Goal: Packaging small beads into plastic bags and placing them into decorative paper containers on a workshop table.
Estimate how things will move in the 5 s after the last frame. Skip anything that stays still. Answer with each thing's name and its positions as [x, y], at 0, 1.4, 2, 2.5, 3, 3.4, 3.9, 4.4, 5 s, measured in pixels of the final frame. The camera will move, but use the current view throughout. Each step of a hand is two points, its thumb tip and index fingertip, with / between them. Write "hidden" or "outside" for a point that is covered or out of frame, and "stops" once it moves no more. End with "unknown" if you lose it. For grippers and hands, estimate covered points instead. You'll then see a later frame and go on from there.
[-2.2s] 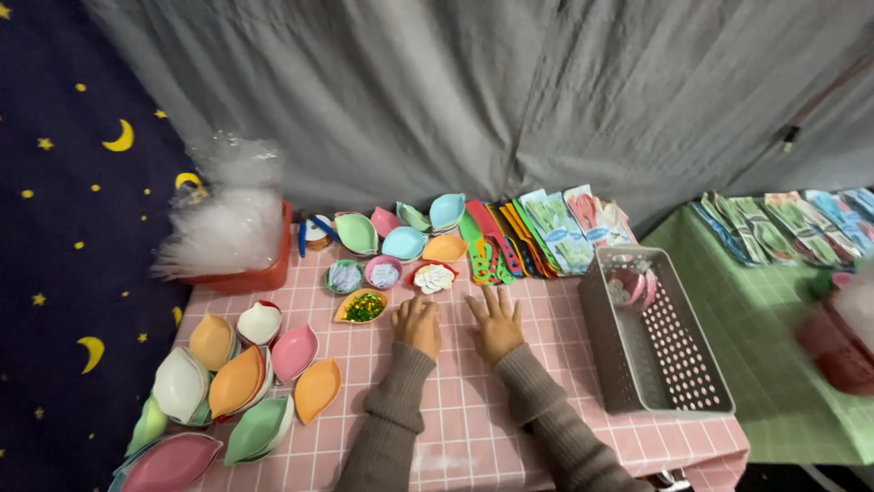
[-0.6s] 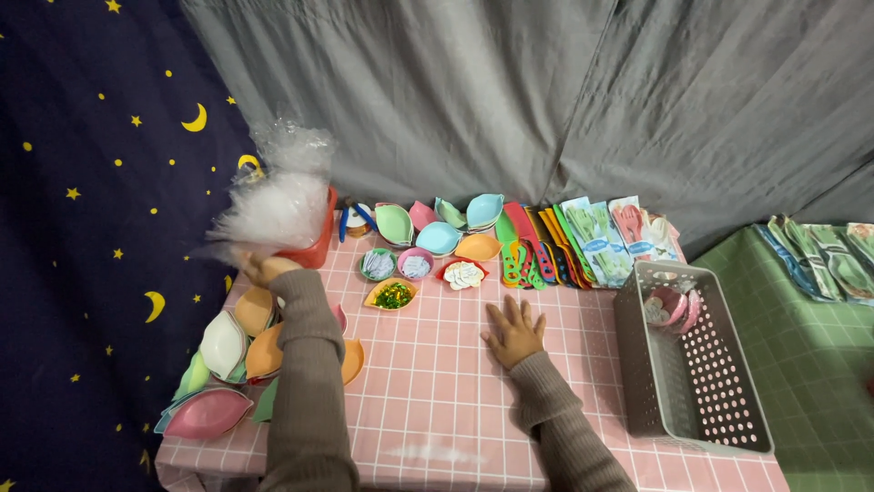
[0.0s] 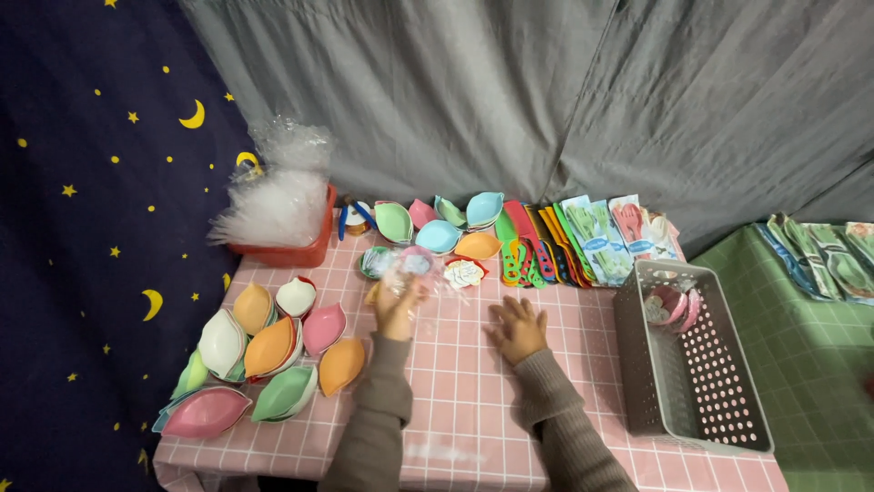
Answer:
clear plastic bag: [414, 280] [491, 359] [477, 349] [482, 362] [477, 357] [479, 355] [480, 364] [488, 367] [502, 367]
orange leaf-shaped dish: [341, 365] [341, 365] [341, 365] [364, 345] [386, 326] [455, 283] [462, 298] [467, 309] [485, 309]
left hand: [420, 278]/[398, 261] [479, 335]/[475, 325] [424, 316]/[429, 314] [348, 338]/[354, 336] [374, 308]/[371, 305] [437, 274]/[434, 266] [448, 279]/[452, 266] [456, 289]/[463, 272] [453, 289]/[458, 278]
right hand: [490, 331]/[489, 308] [485, 317]/[486, 316] [489, 318]/[490, 322] [489, 320]/[490, 328] [490, 321]/[494, 334] [486, 325]/[493, 331] [486, 335]/[493, 336] [489, 325]/[496, 326] [501, 309]/[509, 309]

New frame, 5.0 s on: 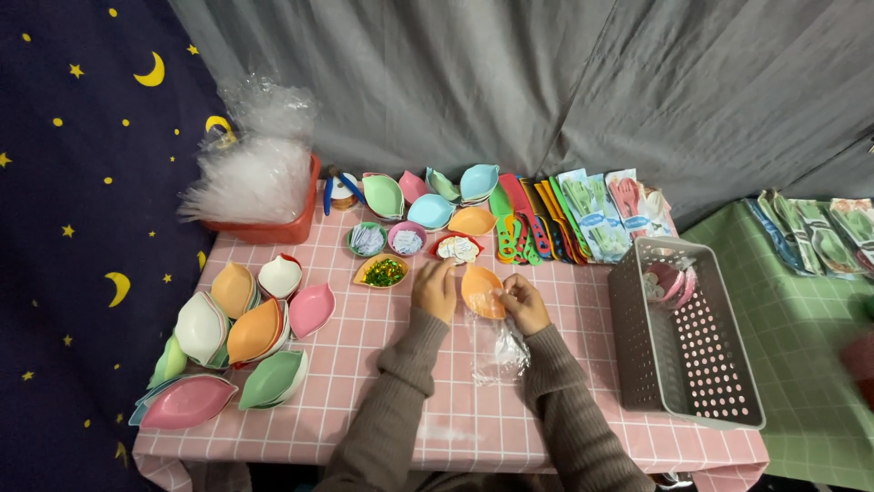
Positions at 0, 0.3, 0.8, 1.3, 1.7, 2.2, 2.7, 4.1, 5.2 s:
clear plastic bag: [498, 348] [502, 340] [505, 339] [502, 345] [498, 351] [493, 353] [493, 353] [502, 344] [486, 328]
orange leaf-shaped dish: [483, 291] [499, 284] [502, 284] [495, 288] [483, 299] [481, 308] [482, 297] [495, 297] [488, 332]
white heart-shaped tag: hidden hidden hidden [466, 262] [459, 279] [472, 294] [482, 298] [494, 301] [486, 336]
left hand: [449, 270]/[454, 258] [458, 259]/[460, 248] [468, 254]/[465, 249] [457, 262]/[466, 259] [455, 282]/[441, 262] [470, 284]/[470, 282] [471, 282]/[469, 277] [479, 294]/[475, 267] [476, 287]/[472, 286]
right hand: [497, 289]/[505, 290] [512, 280]/[519, 284] [513, 280]/[521, 284] [505, 283]/[514, 286] [492, 297]/[499, 296] [486, 301]/[493, 300] [489, 295]/[497, 296] [511, 286]/[510, 273] [491, 305]/[498, 294]

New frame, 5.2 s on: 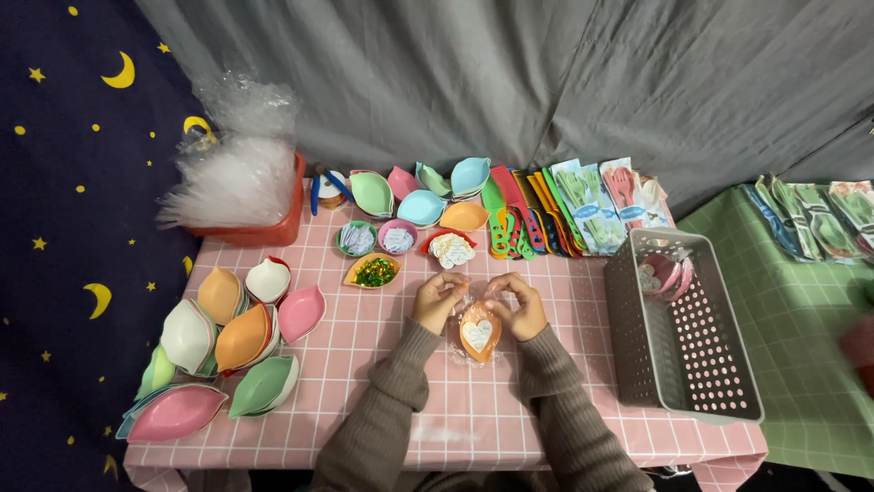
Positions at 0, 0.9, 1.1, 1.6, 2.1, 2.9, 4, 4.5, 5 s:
left hand: [466, 284]/[462, 283] [470, 288]/[466, 281] [480, 295]/[474, 285] [482, 297]/[478, 286] [467, 290]/[462, 288] [449, 273]/[448, 268] [486, 292]/[483, 285] [478, 291]/[479, 287] [453, 271]/[460, 258]
right hand: [481, 303]/[488, 290] [498, 278]/[489, 289] [498, 280]/[492, 298] [497, 283]/[490, 300] [475, 298]/[473, 282] [468, 303]/[467, 290] [491, 288]/[478, 296] [480, 293]/[472, 297] [484, 293]/[475, 291]

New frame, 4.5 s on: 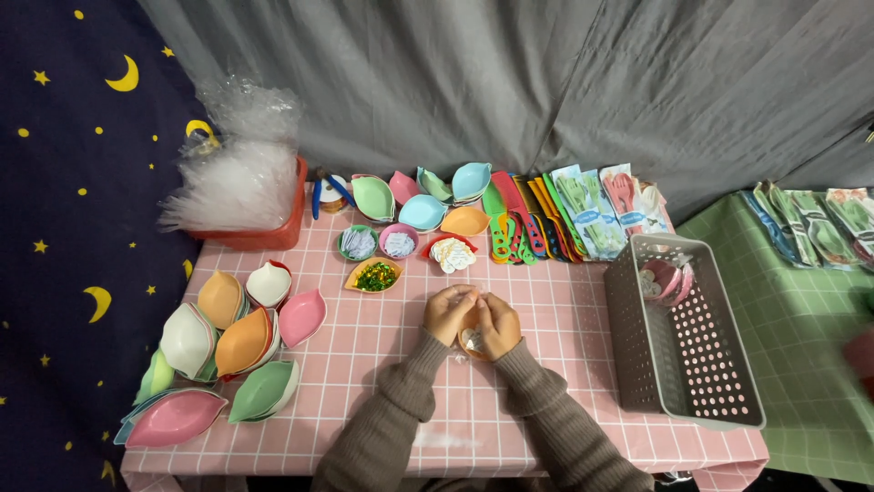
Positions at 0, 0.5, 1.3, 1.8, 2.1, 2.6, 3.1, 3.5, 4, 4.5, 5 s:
left hand: [476, 296]/[478, 292] [452, 276]/[458, 263] [477, 301]/[476, 294] [476, 296]/[477, 290] [474, 300]/[473, 292] [472, 300]/[471, 293] [477, 303]/[476, 287] [476, 303]/[475, 295] [421, 274]/[426, 271] [371, 284]/[363, 279] [364, 283]/[364, 282]
right hand: [479, 298]/[470, 302] [483, 298]/[473, 297] [482, 305]/[481, 318] [476, 307]/[479, 313] [477, 305]/[480, 316] [464, 312]/[472, 313] [465, 313]/[469, 316] [467, 313]/[467, 311] [476, 305]/[475, 304] [475, 304]/[475, 309] [476, 304]/[475, 312]

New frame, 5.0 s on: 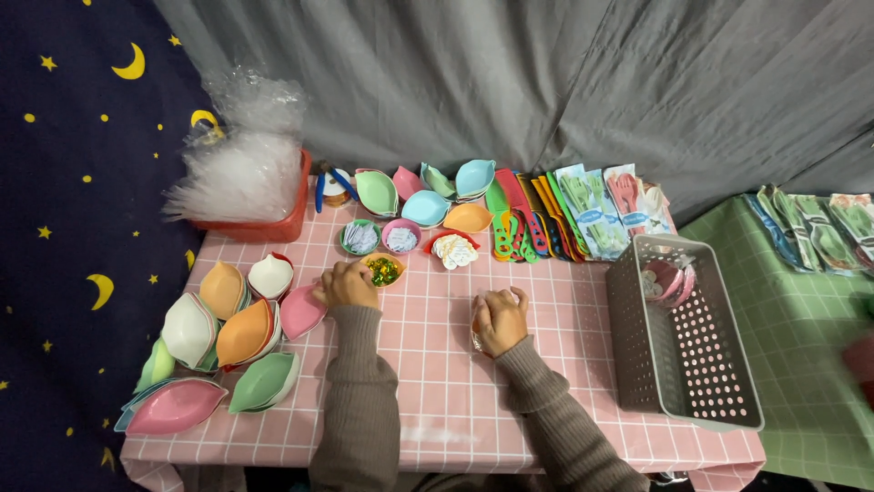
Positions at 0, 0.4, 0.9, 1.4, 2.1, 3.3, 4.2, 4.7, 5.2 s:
clear plastic bag: [477, 339] [477, 340] [479, 341] [477, 339] [476, 335] [476, 334] [478, 339] [476, 320] [479, 332]
shiny twist tie: hidden hidden [371, 258] [436, 278] [470, 287] hidden hidden hidden hidden
left hand: [368, 278]/[369, 276] [369, 263]/[365, 263] [369, 260]/[364, 254] [433, 272]/[432, 266] [470, 288]/[468, 282] [477, 307]/[478, 294] [471, 317]/[476, 308] [467, 297]/[467, 290] [476, 304]/[475, 298]
right hand: [480, 302]/[479, 309] [479, 302]/[480, 310] [477, 303]/[478, 312] [478, 303]/[476, 311] [476, 300]/[465, 306] [473, 306]/[464, 304] [469, 312]/[460, 311] [492, 290]/[488, 287] [485, 298]/[490, 288]

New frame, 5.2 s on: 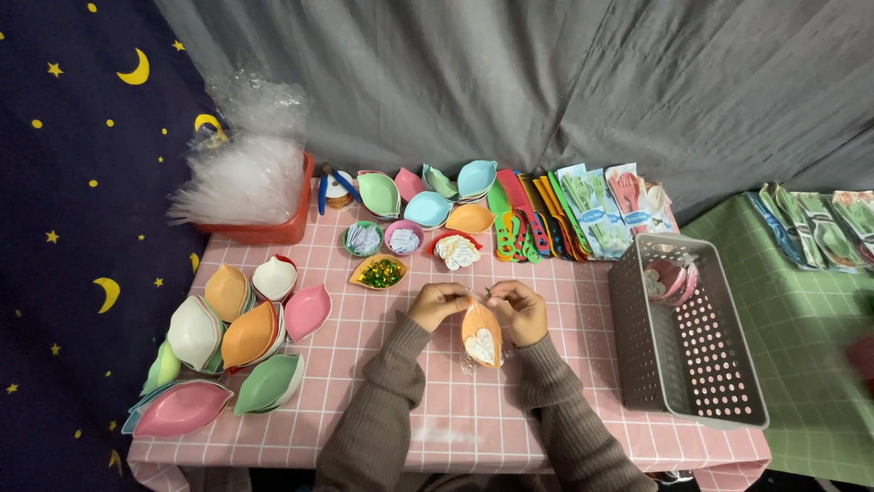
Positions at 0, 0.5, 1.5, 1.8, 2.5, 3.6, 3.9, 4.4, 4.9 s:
left hand: [477, 303]/[477, 297] [480, 307]/[478, 297] [475, 296]/[474, 287] [480, 299]/[474, 290] [474, 301]/[472, 277] [480, 295]/[480, 285] [478, 294]/[479, 288] [478, 293]/[480, 292] [486, 299]/[490, 296]
right hand: [487, 297]/[491, 287] [482, 304]/[485, 294] [479, 299]/[481, 288] [476, 303]/[482, 289] [473, 303]/[476, 295] [486, 298]/[485, 293] [484, 297]/[484, 292] [485, 296]/[499, 276] [497, 297]/[513, 281]

